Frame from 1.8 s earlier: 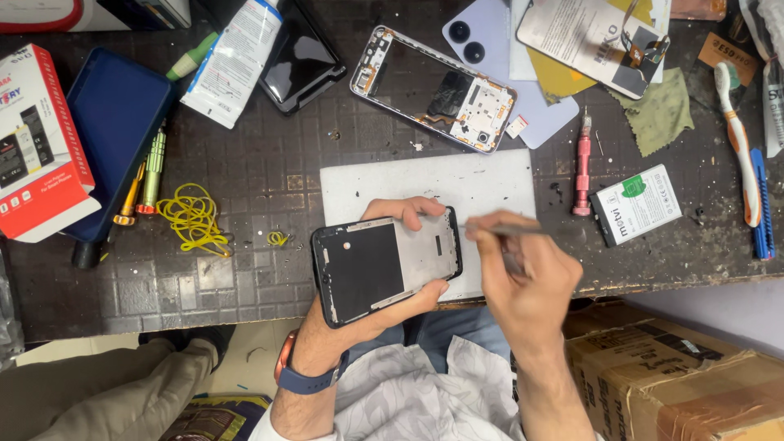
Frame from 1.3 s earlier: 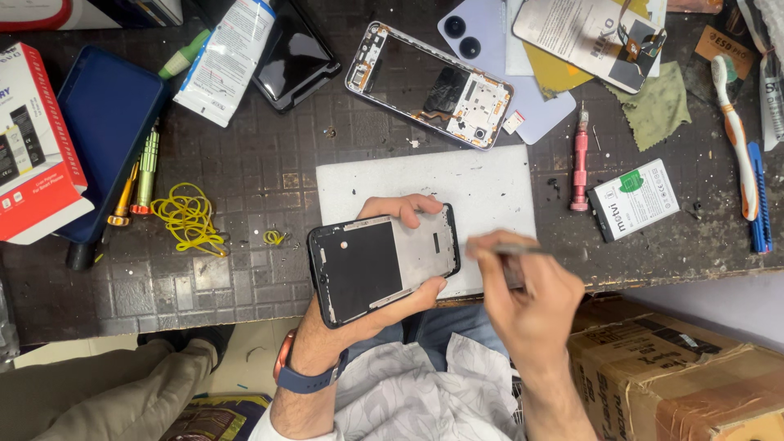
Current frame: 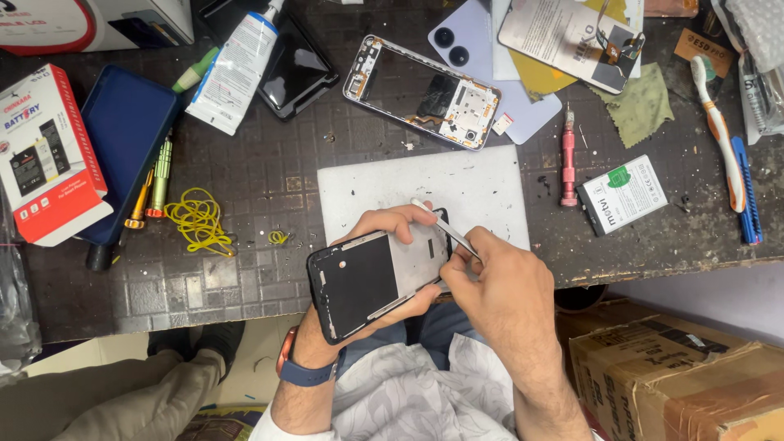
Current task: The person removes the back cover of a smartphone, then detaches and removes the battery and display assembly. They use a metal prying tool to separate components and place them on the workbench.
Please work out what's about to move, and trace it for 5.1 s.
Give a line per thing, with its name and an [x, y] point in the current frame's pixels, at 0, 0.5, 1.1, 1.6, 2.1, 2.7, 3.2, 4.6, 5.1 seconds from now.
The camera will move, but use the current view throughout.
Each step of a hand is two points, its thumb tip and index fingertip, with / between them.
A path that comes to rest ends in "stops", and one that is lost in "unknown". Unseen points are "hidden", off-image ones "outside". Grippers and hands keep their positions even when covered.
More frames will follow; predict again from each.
black and silver phone frame: [380, 273] [368, 255] [386, 236] [417, 245] stops
metal tweezers: [448, 230] [494, 220] [511, 225] [529, 221] [527, 222] [515, 215] [419, 147] [432, 128] [608, 53]
left hand: [438, 295]/[411, 239] [405, 281]/[400, 201] [407, 249]/[418, 217] [429, 233]/[414, 221] [430, 233]/[414, 218] [428, 234]/[412, 228] [428, 233]/[408, 231] stops
right hand: [454, 259]/[467, 263] [493, 251]/[488, 261] [503, 244]/[494, 263] [536, 244]/[507, 262] [531, 251]/[505, 261] [504, 237]/[491, 245] [431, 167]/[447, 159] [449, 155]/[454, 141] [583, 97]/[572, 95]

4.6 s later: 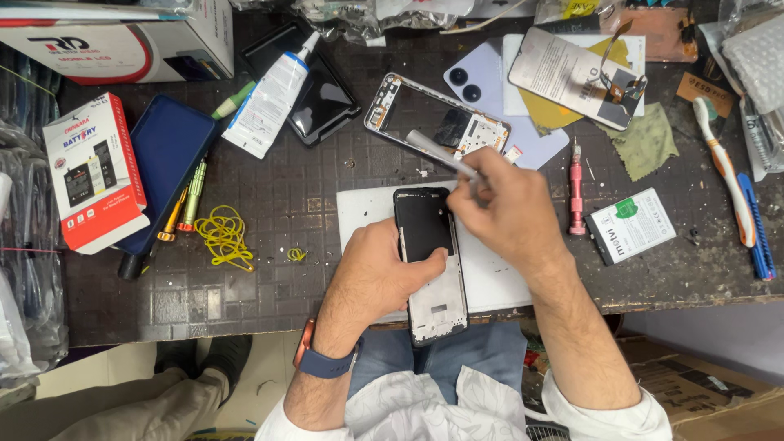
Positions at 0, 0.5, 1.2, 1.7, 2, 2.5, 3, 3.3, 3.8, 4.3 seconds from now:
metal tweezers: [448, 159] [609, 98] [535, 233] [521, 270] [524, 269] [527, 271] [514, 269] [513, 268] [516, 290] [509, 249]
right hand: [463, 184]/[468, 172] [588, 136]/[577, 134] [514, 235]/[521, 221] [489, 268]/[497, 260] [489, 267]/[498, 259] [490, 268]/[502, 259] [484, 266]/[490, 256] [483, 269]/[489, 257] [488, 294]/[492, 279] [479, 256]/[483, 244]

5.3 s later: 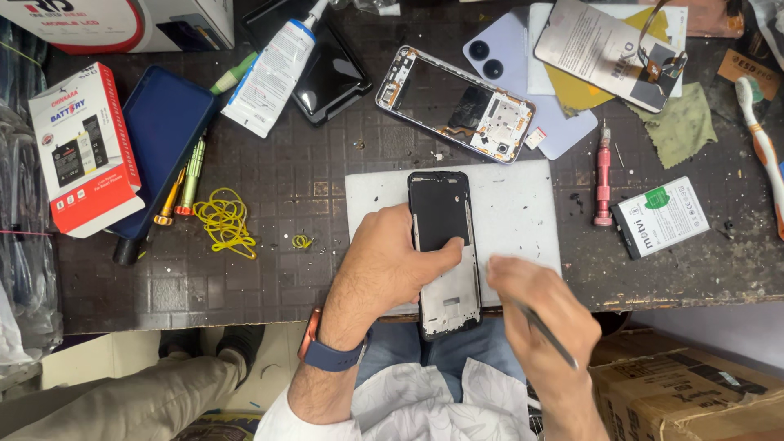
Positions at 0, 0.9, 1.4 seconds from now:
metal tweezers: [541, 328] [475, 241] [543, 218]
right hand: [499, 282]/[498, 272] [481, 246]/[489, 242] [529, 226]/[520, 232]

